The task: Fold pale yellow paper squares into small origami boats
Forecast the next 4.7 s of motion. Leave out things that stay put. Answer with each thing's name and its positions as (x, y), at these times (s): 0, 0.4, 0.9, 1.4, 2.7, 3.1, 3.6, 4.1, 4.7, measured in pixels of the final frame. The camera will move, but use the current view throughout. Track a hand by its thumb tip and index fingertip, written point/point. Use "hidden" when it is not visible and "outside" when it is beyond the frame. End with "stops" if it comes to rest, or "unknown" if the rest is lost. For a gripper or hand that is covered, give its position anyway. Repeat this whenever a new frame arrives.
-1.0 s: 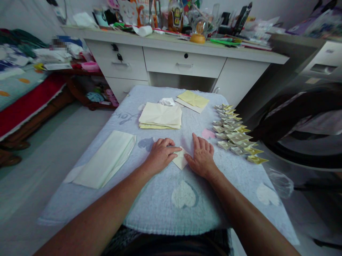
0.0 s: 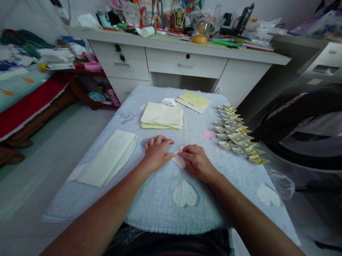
folded pale yellow paper: (181, 158) (180, 158) (182, 158) (183, 144) (182, 156) stops
left hand: (172, 154)/(173, 143) (171, 148)/(174, 147) (178, 154)/(178, 152) (179, 146)/(176, 145) (175, 159)/(178, 161) (180, 160)/(178, 161) (179, 155)/(174, 157) (178, 155)/(173, 157) (179, 160)/(175, 159)
right hand: (186, 160)/(176, 155) (185, 160)/(177, 156) (184, 155)/(185, 150) (184, 153)/(188, 141) (190, 161)/(186, 160) (186, 159)/(186, 160) (188, 154)/(188, 157) (188, 153)/(189, 156) (182, 159)/(181, 158)

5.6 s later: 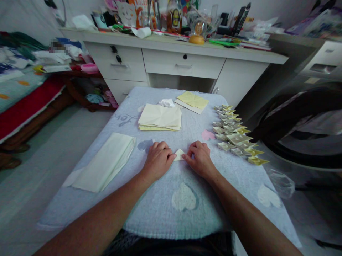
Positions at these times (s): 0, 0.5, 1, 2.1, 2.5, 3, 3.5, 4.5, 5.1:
left hand: (175, 155)/(172, 159) (174, 156)/(170, 159) (173, 156)/(183, 152) (173, 157)/(182, 152) (173, 156)/(182, 152) (178, 158)/(179, 150) (169, 158)/(170, 154) (174, 160)/(176, 146) (177, 158)/(178, 154)
right hand: (183, 156)/(188, 158) (183, 155)/(188, 158) (186, 155)/(188, 157) (186, 155)/(188, 140) (188, 152)/(192, 136) (181, 155)/(184, 136) (183, 156)/(184, 137) (182, 157)/(183, 152) (183, 154)/(184, 155)

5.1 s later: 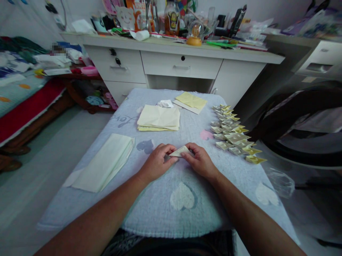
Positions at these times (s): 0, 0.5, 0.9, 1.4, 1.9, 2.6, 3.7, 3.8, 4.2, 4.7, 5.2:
folded pale yellow paper: (181, 152) (183, 151) (183, 151) (183, 152) (182, 151) (182, 152) (178, 153) (177, 153) (178, 156) (178, 157) (180, 161)
left hand: (176, 157)/(176, 154) (175, 155)/(178, 152) (176, 154)/(175, 156) (177, 154)/(177, 149) (175, 152)/(181, 145) (182, 160)/(183, 150) (176, 150)/(177, 144) (179, 153)/(176, 143) (182, 161)/(179, 144) (183, 163)/(182, 148) (183, 161)/(183, 149)
right hand: (182, 153)/(182, 155) (183, 153)/(184, 151) (182, 153)/(184, 151) (180, 155)/(183, 154) (182, 157)/(185, 149) (180, 156)/(183, 151) (184, 159)/(176, 154) (184, 159)/(175, 156) (182, 155)/(182, 153) (180, 155)/(183, 159) (181, 153)/(182, 160)

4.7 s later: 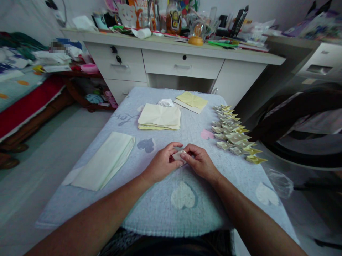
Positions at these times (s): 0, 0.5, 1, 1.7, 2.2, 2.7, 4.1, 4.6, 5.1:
left hand: (184, 162)/(183, 148) (184, 160)/(184, 149) (178, 153)/(177, 153) (173, 162)/(178, 158) (176, 163)/(177, 162) (174, 161)/(176, 163) (173, 158)/(171, 161) (171, 157)/(171, 160) (171, 156)/(170, 159)
right hand: (181, 154)/(183, 158) (182, 153)/(183, 159) (187, 162)/(182, 154) (186, 163)/(180, 157) (180, 164)/(176, 161) (183, 162)/(178, 161) (181, 158)/(182, 160) (181, 156)/(182, 158) (180, 154)/(183, 157)

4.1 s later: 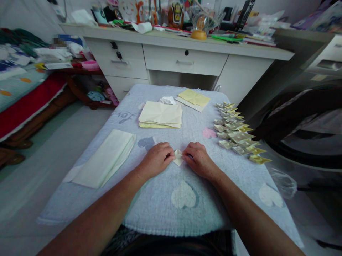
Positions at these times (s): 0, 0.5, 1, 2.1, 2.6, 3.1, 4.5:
left hand: (174, 157)/(172, 160) (172, 155)/(172, 159) (172, 155)/(171, 158) (177, 155)/(179, 154) stops

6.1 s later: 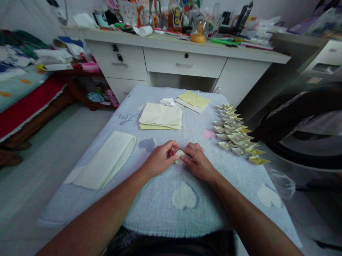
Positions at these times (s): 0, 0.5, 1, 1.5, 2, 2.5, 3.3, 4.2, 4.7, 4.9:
left hand: (179, 156)/(179, 151) (180, 159)/(171, 161) (181, 158)/(177, 159) (180, 155)/(177, 157) (181, 155)/(179, 154) (180, 156)/(179, 154) (179, 153)/(176, 156) (180, 156)/(179, 151) (175, 158)/(177, 161) (174, 161)/(176, 163)
right hand: (180, 156)/(181, 160) (179, 157)/(182, 161) (179, 156)/(183, 163) (181, 154)/(188, 164) (184, 156)/(187, 163) (184, 155)/(188, 164) (181, 155)/(184, 165) (184, 155)/(185, 157) (188, 159)/(181, 157) (188, 162)/(181, 161)

